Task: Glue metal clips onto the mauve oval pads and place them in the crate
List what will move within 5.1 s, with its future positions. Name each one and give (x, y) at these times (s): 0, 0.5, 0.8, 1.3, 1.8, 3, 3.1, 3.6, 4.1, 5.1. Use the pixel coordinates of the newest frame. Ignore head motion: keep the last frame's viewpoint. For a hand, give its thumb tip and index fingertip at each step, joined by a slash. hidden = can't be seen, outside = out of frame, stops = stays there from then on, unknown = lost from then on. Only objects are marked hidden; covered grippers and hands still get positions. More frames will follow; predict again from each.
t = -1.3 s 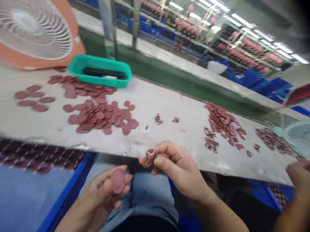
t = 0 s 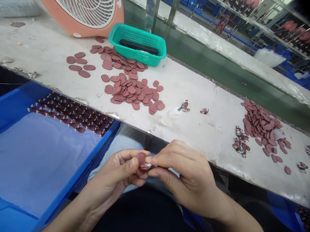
clear plastic glue bottle: (172, 116) (172, 116) (172, 116) (172, 116) (172, 116) (172, 116) (172, 116) (172, 116) (172, 116) (155, 140)
mauve oval pad: (141, 163) (140, 171) (138, 167) (138, 164) (136, 163) (98, 141) (91, 136) (77, 136) hidden hidden
shiny metal clip: (146, 166) (146, 184) (143, 177) (142, 171) (140, 163) (93, 144) (85, 143) (82, 134) hidden hidden
left hand: (142, 157)/(148, 156) (143, 171)/(149, 165) (141, 166)/(147, 162) (143, 160)/(146, 160) (138, 158)/(142, 158) (98, 145)/(97, 149) (88, 140)/(87, 143) (84, 134)/(80, 135) (84, 129)/(79, 129) (133, 145)/(133, 139)
right hand: (151, 171)/(146, 165) (150, 186)/(145, 181) (147, 178)/(140, 174) (147, 172)/(139, 172) (143, 179)/(141, 153) (100, 154)/(97, 149) (99, 161)/(96, 155) (129, 155)/(125, 153) (147, 149)/(142, 145) (134, 149)/(144, 138)

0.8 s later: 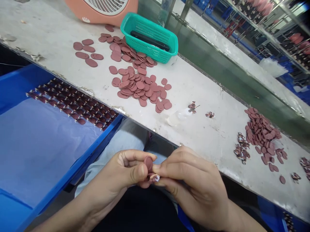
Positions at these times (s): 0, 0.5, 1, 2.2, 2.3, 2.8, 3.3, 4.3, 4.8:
clear plastic glue bottle: (178, 117) (178, 117) (178, 117) (178, 117) (178, 117) (178, 117) (178, 117) (164, 139) (187, 154)
mauve oval pad: (148, 166) (147, 163) (143, 161) (103, 134) (94, 129) (77, 127) hidden hidden hidden
shiny metal clip: (154, 177) (152, 171) (147, 162) (98, 138) (87, 135) (82, 125) hidden hidden hidden
mauve oval pad: hidden hidden hidden hidden hidden hidden hidden (141, 144) (123, 147)
left hand: (152, 165)/(156, 161) (153, 159)/(154, 160) (147, 157)/(149, 157) (103, 139)/(100, 142) (91, 132)/(90, 136) (84, 126)/(80, 126) (85, 120)/(80, 120) (141, 142)/(141, 136) (123, 142)/(128, 137)
right hand: (159, 179)/(152, 174) (158, 173)/(151, 172) (155, 180)/(154, 152) (105, 148)/(102, 143) (103, 155)/(101, 149) (133, 152)/(129, 149) (152, 147)/(148, 143) (143, 147)/(151, 136) (179, 158)/(181, 139)

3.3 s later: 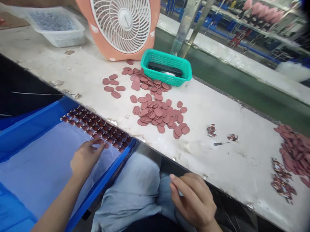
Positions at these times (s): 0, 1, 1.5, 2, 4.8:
clear plastic glue bottle: (199, 147) (194, 179) (222, 200) outside (205, 147)
mauve oval pad: hidden (168, 182) (152, 187) (160, 200) hidden
left hand: (107, 142)/(102, 140) (169, 181)/(167, 172) (154, 185)/(154, 172) (163, 204)/(161, 181) unknown
right hand: (176, 181)/(173, 177) (174, 191)/(176, 170) (212, 203)/(212, 177) outside/(214, 205) (232, 132)/(227, 122)

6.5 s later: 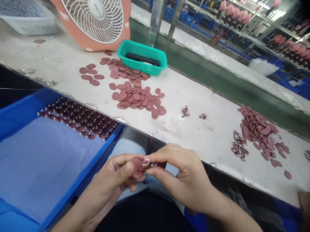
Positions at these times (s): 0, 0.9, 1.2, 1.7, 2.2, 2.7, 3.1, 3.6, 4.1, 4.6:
mauve oval pad: (137, 168) (134, 166) (134, 167) (134, 167) (134, 164) (135, 159) (133, 159) (127, 160) (124, 155) (130, 140)
shiny metal clip: (147, 164) (135, 166) (134, 167) (127, 165) (125, 160) (135, 158) (130, 158) (121, 155) (120, 151) (119, 142)
left hand: (136, 162)/(144, 163) (134, 161)/(143, 162) (135, 162)/(141, 163) (138, 166)/(142, 168) (138, 163)/(142, 165) (138, 158)/(142, 161) (136, 155)/(141, 155) (128, 153)/(134, 157) (123, 151)/(131, 154) (119, 149)/(122, 148)
right hand: (147, 170)/(143, 162) (143, 170)/(138, 167) (143, 173)/(136, 170) (144, 178)/(137, 173) (143, 173)/(136, 171) (141, 167)/(136, 164) (140, 165)/(134, 163) (130, 170)/(125, 149) (129, 166)/(125, 151) (130, 150)/(128, 144)

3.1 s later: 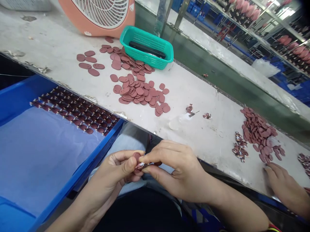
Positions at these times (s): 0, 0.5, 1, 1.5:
mauve oval pad: (137, 159) (131, 160) (128, 154) (133, 138)
shiny metal clip: (141, 165) (135, 161) (131, 157) (128, 146)
left hand: (141, 155)/(144, 155) (133, 153)/(138, 157) (126, 150)/(134, 153) (122, 148)/(123, 145)
right hand: (145, 166)/(140, 165) (134, 172)/(130, 149) (133, 167)/(129, 151) (134, 149)/(131, 142)

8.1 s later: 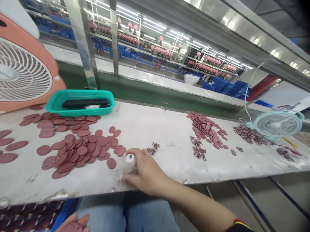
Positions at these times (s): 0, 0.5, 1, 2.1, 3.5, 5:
shiny metal clip: (166, 104) (170, 104) (168, 112) hidden hidden hidden
right hand: (123, 185)/(125, 156) (167, 101)/(169, 100) (168, 110)/(166, 109) outside outside outside

